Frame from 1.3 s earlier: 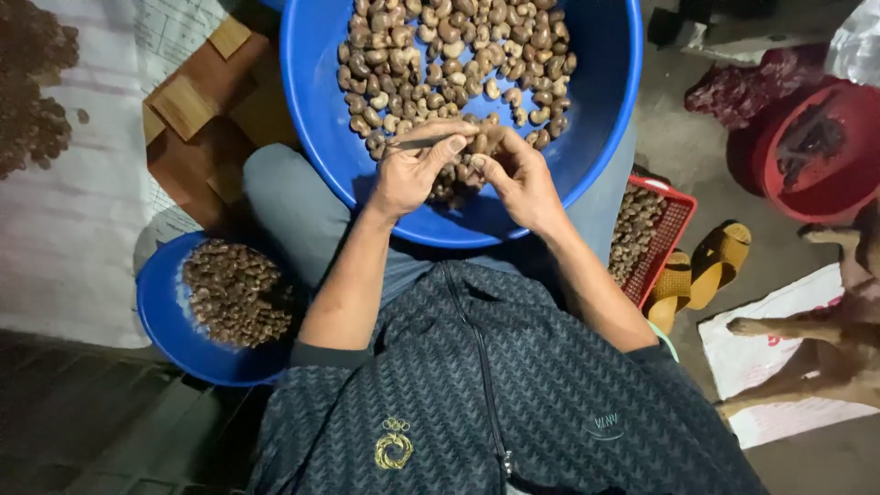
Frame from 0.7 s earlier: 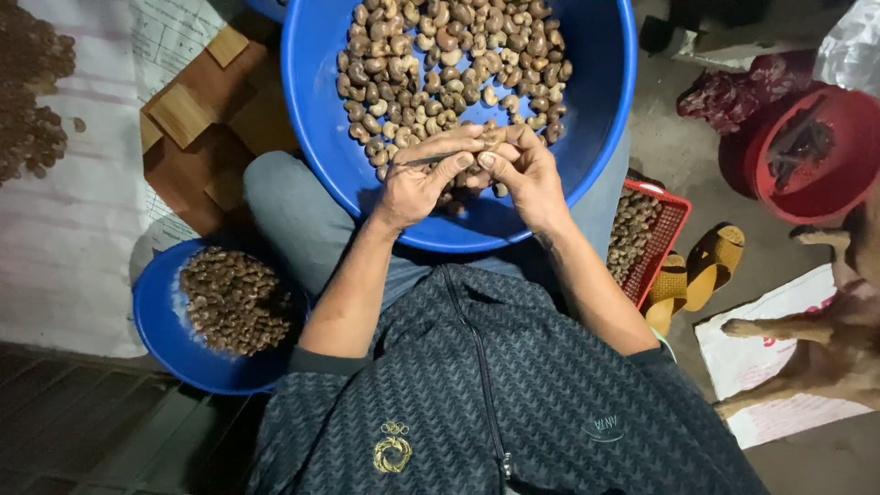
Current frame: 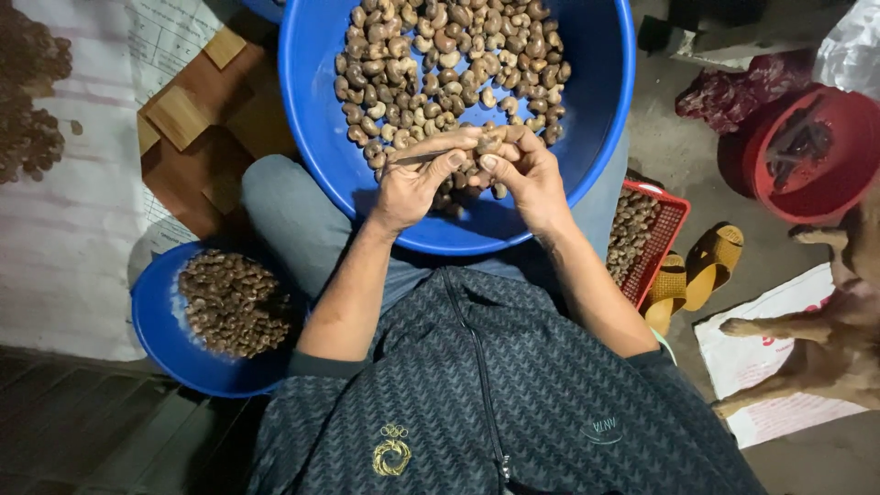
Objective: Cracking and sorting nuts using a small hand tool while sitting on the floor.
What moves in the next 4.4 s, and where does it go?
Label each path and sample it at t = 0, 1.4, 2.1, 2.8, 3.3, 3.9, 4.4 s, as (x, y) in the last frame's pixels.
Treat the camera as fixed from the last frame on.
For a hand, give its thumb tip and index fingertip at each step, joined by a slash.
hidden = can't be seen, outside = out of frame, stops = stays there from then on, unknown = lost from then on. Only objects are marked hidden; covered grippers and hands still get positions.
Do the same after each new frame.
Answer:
small metal knife: (421, 158) (370, 125) (366, 127) (383, 130) (407, 156) stops
cashew nut: hidden hidden hidden (484, 77) (469, 131) (474, 148) (469, 152)
left hand: (467, 154)/(475, 143) (388, 108)/(404, 99) (387, 116)/(402, 102) (406, 123)/(416, 108) (444, 144)/(456, 130) (455, 158)/(466, 150) (448, 150)/(461, 140)
right hand: (487, 158)/(489, 137) (637, 219)/(647, 217) (496, 85)/(493, 54) (480, 78)/(485, 63) (472, 142)/(474, 117) (466, 160)/(474, 125) (463, 165)/(471, 124)

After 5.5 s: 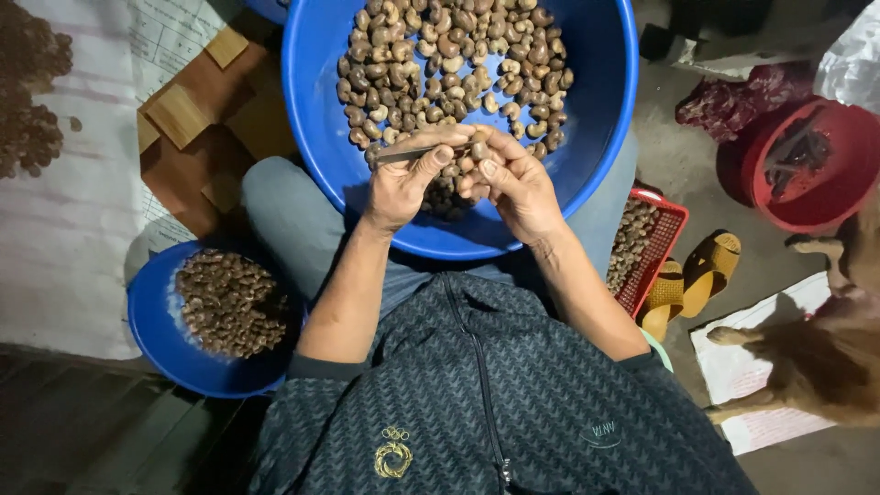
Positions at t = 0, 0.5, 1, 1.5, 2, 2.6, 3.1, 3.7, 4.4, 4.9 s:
small metal knife: (411, 154) (422, 153) (422, 157) (424, 156) (424, 158) (424, 152) (422, 150) (426, 154) (424, 160) (427, 163)
left hand: (450, 147)/(464, 135) (459, 152)/(473, 143) (468, 154)/(479, 142) (467, 150)/(476, 142) (469, 153)/(478, 145) (464, 150)/(475, 142) (459, 139)/(471, 132) (466, 149)/(475, 138) stops

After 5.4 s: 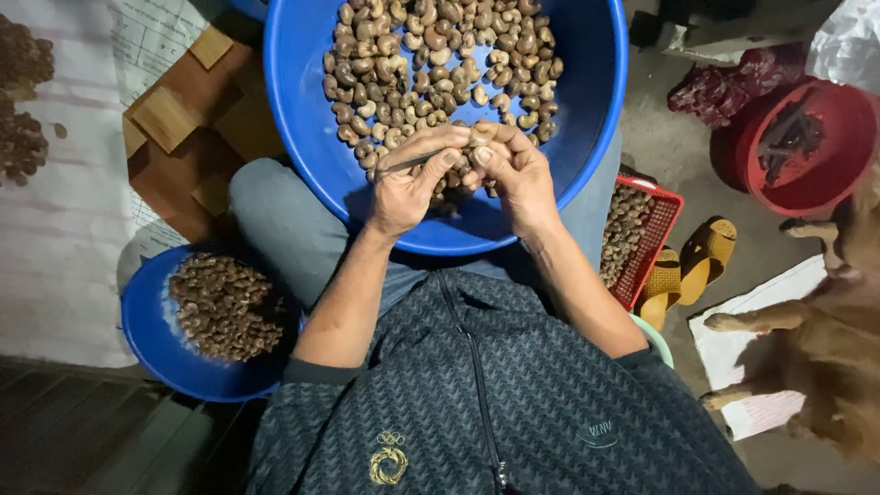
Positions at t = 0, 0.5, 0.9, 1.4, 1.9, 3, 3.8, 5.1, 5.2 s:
small metal knife: (415, 161) (411, 162) (412, 163) (414, 163) (410, 155) (332, 95) (344, 97) (377, 135) (375, 135)
left hand: (458, 152)/(466, 140) (453, 150)/(462, 135) (457, 151)/(467, 139) (459, 151)/(468, 139) (449, 141)/(461, 130) (361, 83)/(368, 67) (378, 92)/(382, 78) (407, 122)/(424, 106) (407, 121)/(424, 107)
right hand: (483, 150)/(481, 130) (486, 151)/(485, 126) (475, 155)/(483, 128) (475, 155)/(483, 131) (488, 148)/(494, 138) (642, 151)/(653, 131) (431, 87)/(419, 51) (455, 121)/(455, 109) (456, 119)/(457, 108)

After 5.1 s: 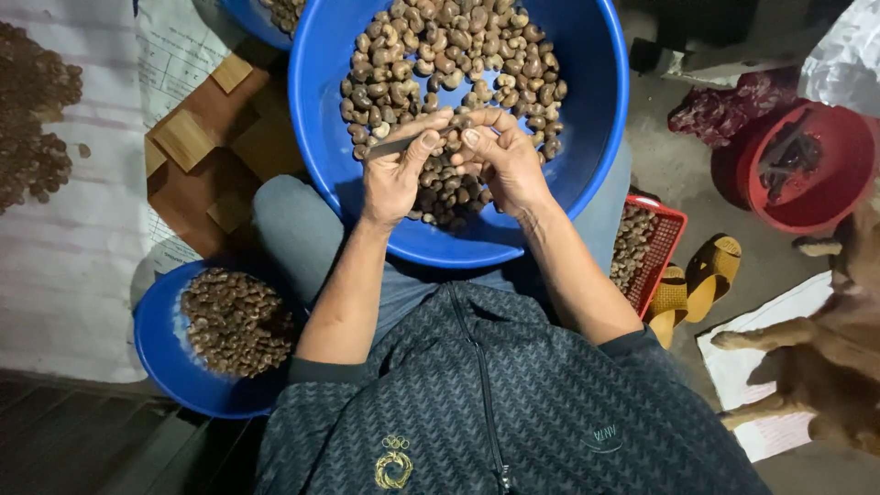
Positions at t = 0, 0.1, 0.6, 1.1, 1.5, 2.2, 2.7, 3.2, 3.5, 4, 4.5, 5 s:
left hand: (428, 132)/(444, 117) (428, 130)/(443, 117) (440, 137)/(457, 126) (437, 134)/(453, 129) (436, 134)/(452, 129) (434, 133)/(447, 125) (435, 131)/(448, 121) (428, 133)/(442, 123) (431, 130)/(446, 123) (440, 137)/(452, 131) (447, 138)/(458, 130) (439, 137)/(452, 128)
right hand: (472, 132)/(471, 122) (472, 130)/(473, 121) (463, 137)/(473, 115) (461, 140)/(471, 115) (459, 144)/(463, 115) (457, 146)/(458, 114) (457, 146)/(458, 120) stops

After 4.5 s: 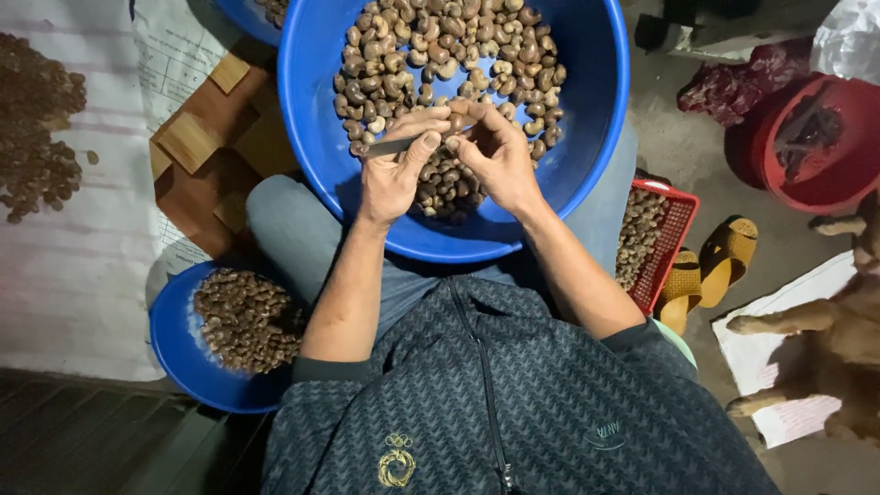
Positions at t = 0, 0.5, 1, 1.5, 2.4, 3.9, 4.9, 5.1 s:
small metal knife: (401, 144) (394, 142) (385, 136) (374, 127) (317, 109) (379, 143) (376, 151) (375, 152)
left hand: (437, 132)/(449, 123) (429, 130)/(443, 121) (419, 121)/(434, 111) (394, 112)/(407, 100) (336, 93)/(352, 75) (406, 132)/(424, 121) (411, 147)/(424, 133) (416, 148)/(425, 134)
right hand: (453, 143)/(455, 112) (450, 146)/(455, 114) (447, 144)/(452, 115) (649, 169)/(669, 154) (525, 83)/(530, 51) (448, 140)/(449, 108) (455, 147)/(448, 120) (454, 145)/(446, 120)

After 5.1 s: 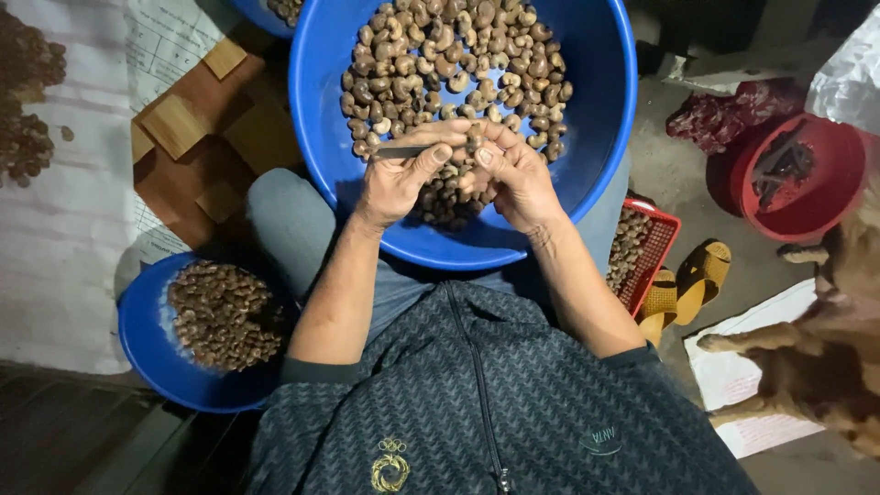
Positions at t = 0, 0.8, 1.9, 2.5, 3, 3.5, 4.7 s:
left hand: (453, 150)/(463, 137) (447, 140)/(460, 131) (453, 146)/(466, 137) (452, 144)/(465, 131) (452, 141)/(464, 130) (451, 140)/(464, 127) (445, 133)/(461, 123)
right hand: (482, 150)/(473, 124) (466, 158)/(472, 124) (470, 156)/(477, 135) (474, 153)/(490, 136) (473, 150)/(484, 135) (476, 148)/(485, 135) (474, 146)/(478, 120)

